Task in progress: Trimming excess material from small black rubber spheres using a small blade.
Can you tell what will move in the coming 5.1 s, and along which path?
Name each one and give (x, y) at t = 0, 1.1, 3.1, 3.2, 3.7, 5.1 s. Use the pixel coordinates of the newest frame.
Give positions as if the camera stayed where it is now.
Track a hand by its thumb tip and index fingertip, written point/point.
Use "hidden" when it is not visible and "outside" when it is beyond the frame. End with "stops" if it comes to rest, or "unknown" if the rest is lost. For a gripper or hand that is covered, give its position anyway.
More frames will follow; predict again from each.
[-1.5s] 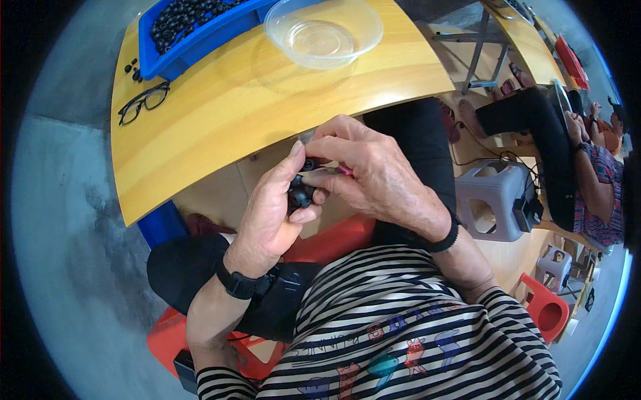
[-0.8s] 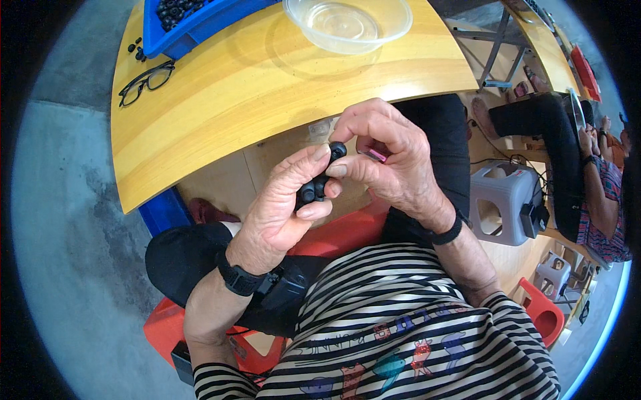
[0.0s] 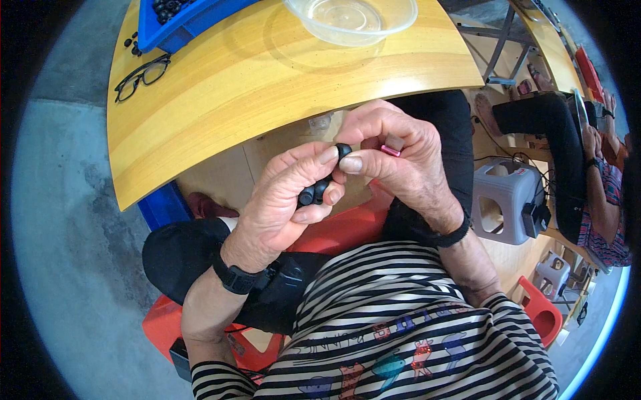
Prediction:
small blade with pink handle: (392, 146) (381, 170) (377, 167) (381, 154) (391, 157) (411, 7)
handful of black rubber spheres: (314, 192) (311, 187) (324, 212) (327, 210) (325, 203) (324, 114)
black rubber sphere: (343, 152) (346, 142) (354, 173) (359, 178) (357, 167) (364, 22)
left hand: (324, 150)/(341, 156) (326, 141)/(343, 147) (341, 175)/(354, 183) (345, 171)/(358, 179) (340, 166)/(353, 178) (307, 62)/(354, 73)
right hand: (342, 166)/(346, 144) (377, 197)/(378, 160) (353, 186)/(363, 165) (363, 170)/(363, 166) (358, 179)/(360, 157) (376, 2)/outside

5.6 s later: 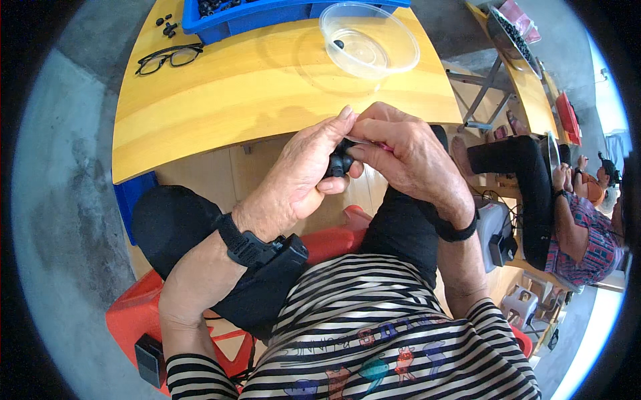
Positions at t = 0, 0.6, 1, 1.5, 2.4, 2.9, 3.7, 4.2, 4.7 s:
small blade with pink handle: (371, 143) (397, 136) (395, 160) (397, 163) (412, 150) (405, 172) (383, 184) (383, 181) (380, 170)
handful of black rubber spheres: (338, 163) (333, 182) (329, 178) (335, 182) (338, 190) (335, 186) (339, 195) stops
black rubber sphere: (347, 146) (363, 159) (356, 152) (365, 152) (373, 165) (370, 160) (377, 170) (376, 169) (370, 169)
left hand: (345, 109)/(361, 129) (351, 145)/(368, 146) (344, 138)/(357, 144) (352, 142)/(363, 151) (363, 153)/(373, 171) (356, 147)/(369, 165) (367, 158)/(373, 172) (366, 158)/(373, 172) (361, 160)/(366, 172)
right hand: (361, 151)/(353, 136) (374, 146)/(362, 153) (363, 167)/(366, 141) (366, 165)/(369, 144) (382, 160)/(374, 155) (394, 180)/(385, 158) (383, 192)/(388, 181) (382, 189)/(389, 179) (389, 174)/(390, 170)

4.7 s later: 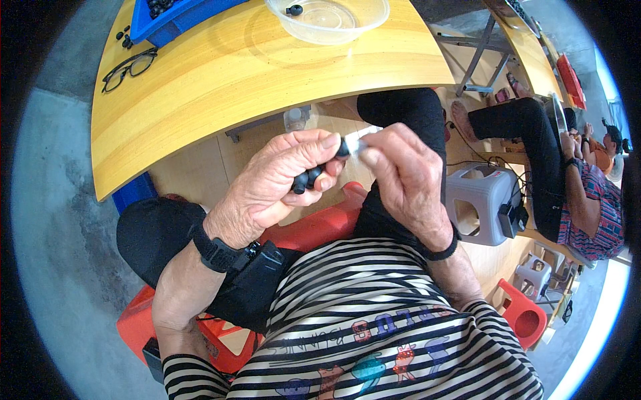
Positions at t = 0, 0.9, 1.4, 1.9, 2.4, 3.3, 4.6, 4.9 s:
small blade with pink handle: (358, 146) (379, 134) (385, 130) (374, 169) (364, 167) (385, 143) (342, 139) (332, 138)
handful of black rubber spheres: (306, 179) (315, 188) (313, 185) (311, 183) (313, 185) (317, 190) (272, 164) (273, 165)
black rubber sphere: (343, 147) (352, 158) (354, 154) (351, 152) (354, 153) (357, 161) (314, 122) (316, 123)
left hand: (330, 138)/(339, 150) (337, 144)/(352, 161) (338, 146)/(354, 155) (337, 140)/(347, 152) (340, 143)/(350, 157) (342, 150)/(353, 165) (288, 108)/(314, 125) (292, 109)/(315, 128)
right hand: (369, 149)/(370, 145) (360, 152)/(351, 149) (367, 146)/(359, 145) (379, 178)/(375, 161) (366, 173)/(372, 161) (378, 161)/(376, 145) (341, 147)/(346, 134) (341, 143)/(345, 131)

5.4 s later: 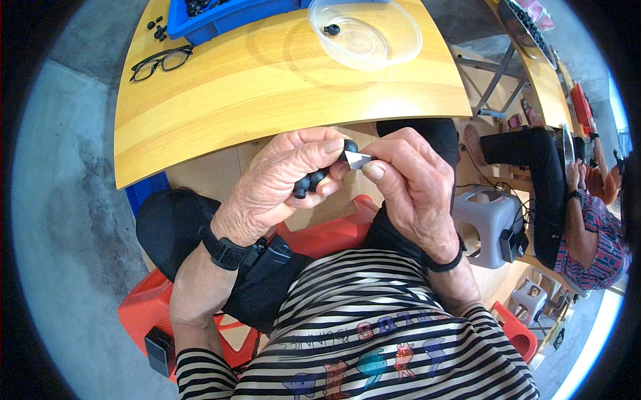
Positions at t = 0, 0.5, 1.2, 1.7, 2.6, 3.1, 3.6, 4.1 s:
small blade with pink handle: (361, 160) (390, 130) (400, 177) (381, 25) (353, 203) (356, 144) (377, 161) (375, 178)
handful of black rubber spheres: (309, 183) (317, 190) (336, 222) (322, 192) (337, 215) (325, 189) (331, 207) (325, 218)
black rubber sphere: (350, 148) (350, 161) (357, 175) (372, 28) (356, 60) stops
black rubber sphere: hidden hidden hidden hidden (331, 199) (332, 168) (343, 170) (340, 179)
left hand: (332, 135)/(347, 155) (339, 147)/(354, 159) (350, 176)/(364, 184) (296, 151)/(327, 155) (306, 170)/(337, 166) (305, 158)/(325, 151) (328, 173)/(343, 174) (322, 184)/(336, 182)
right hand: (364, 165)/(371, 154) (394, 137)/(385, 135) (372, 196)/(376, 172) (372, 29)/(379, 20) (352, 213)/(344, 190) (334, 158)/(331, 154) (345, 161)/(339, 159) (340, 190)/(336, 165)

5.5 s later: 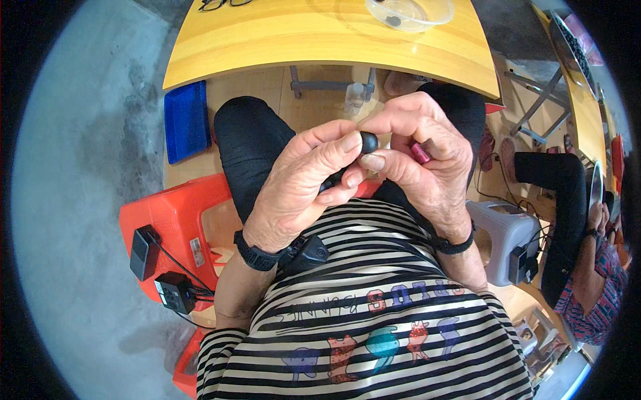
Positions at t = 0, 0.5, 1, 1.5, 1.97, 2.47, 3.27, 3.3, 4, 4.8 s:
small blade with pink handle: (419, 150) (434, 142) (433, 153) (393, 166) (392, 161) (386, 157) (403, 148) (402, 146) (441, 15) (392, 117)
handful of black rubber spheres: (332, 180) (333, 184) (340, 179) (342, 181) (341, 183) (338, 181) (334, 190) (335, 190) (331, 137) (334, 147)
black rubber sphere: (367, 142) (371, 149) (375, 141) (377, 143) (379, 144) (374, 143) (371, 153) (372, 152) (418, 2) outside
left hand: (349, 130)/(371, 140) (355, 139)/(375, 144) (357, 133)/(376, 145) (359, 134)/(378, 144) (360, 135)/(381, 146) (357, 135)/(378, 143) (361, 146)/(374, 155) (362, 149)/(374, 157) (316, 91)/(353, 99) (323, 90)/(364, 97)
right hand: (364, 160)/(369, 129) (377, 154)/(376, 134) (402, 201)/(415, 136) (389, 181)/(404, 161) (387, 175)/(403, 157) (386, 167)/(399, 154) (376, 155)/(381, 148) (378, 155)/(381, 150) (418, 6)/outside (363, 131)/(357, 109)

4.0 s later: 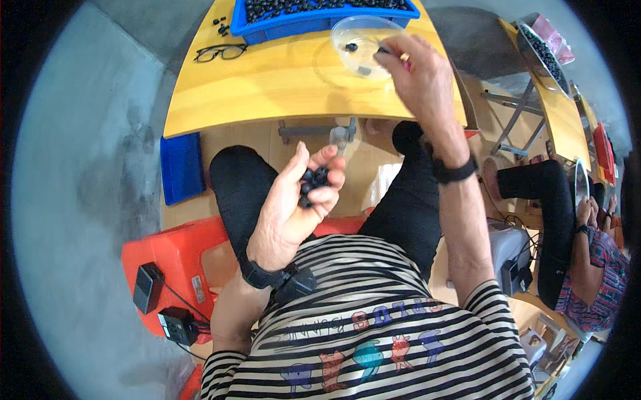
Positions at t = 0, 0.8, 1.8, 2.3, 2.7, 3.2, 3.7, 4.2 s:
small blade with pink handle: (403, 62) (363, 164) (388, 183) (392, 182) (380, 201) (364, 201) (363, 198) (361, 196)
handful of black rubber spheres: (314, 184) (316, 193) (322, 217) stops
black rubber sphere: (383, 52) (366, 45) stops
black rubber sphere: hidden (332, 169) (351, 182) stops
left hand: (299, 145)/(331, 149) (304, 145)/(339, 148) (335, 178)/(349, 188) (338, 183)/(350, 191) (336, 180)/(350, 188) stops
right hand: (382, 57)/(388, 49) (339, 178)/(332, 160) (352, 194)/(361, 179) (354, 195)/(360, 176) (374, 232)/(381, 197) (362, 213)/(374, 197) (362, 208)/(372, 195) (359, 203)/(372, 194)

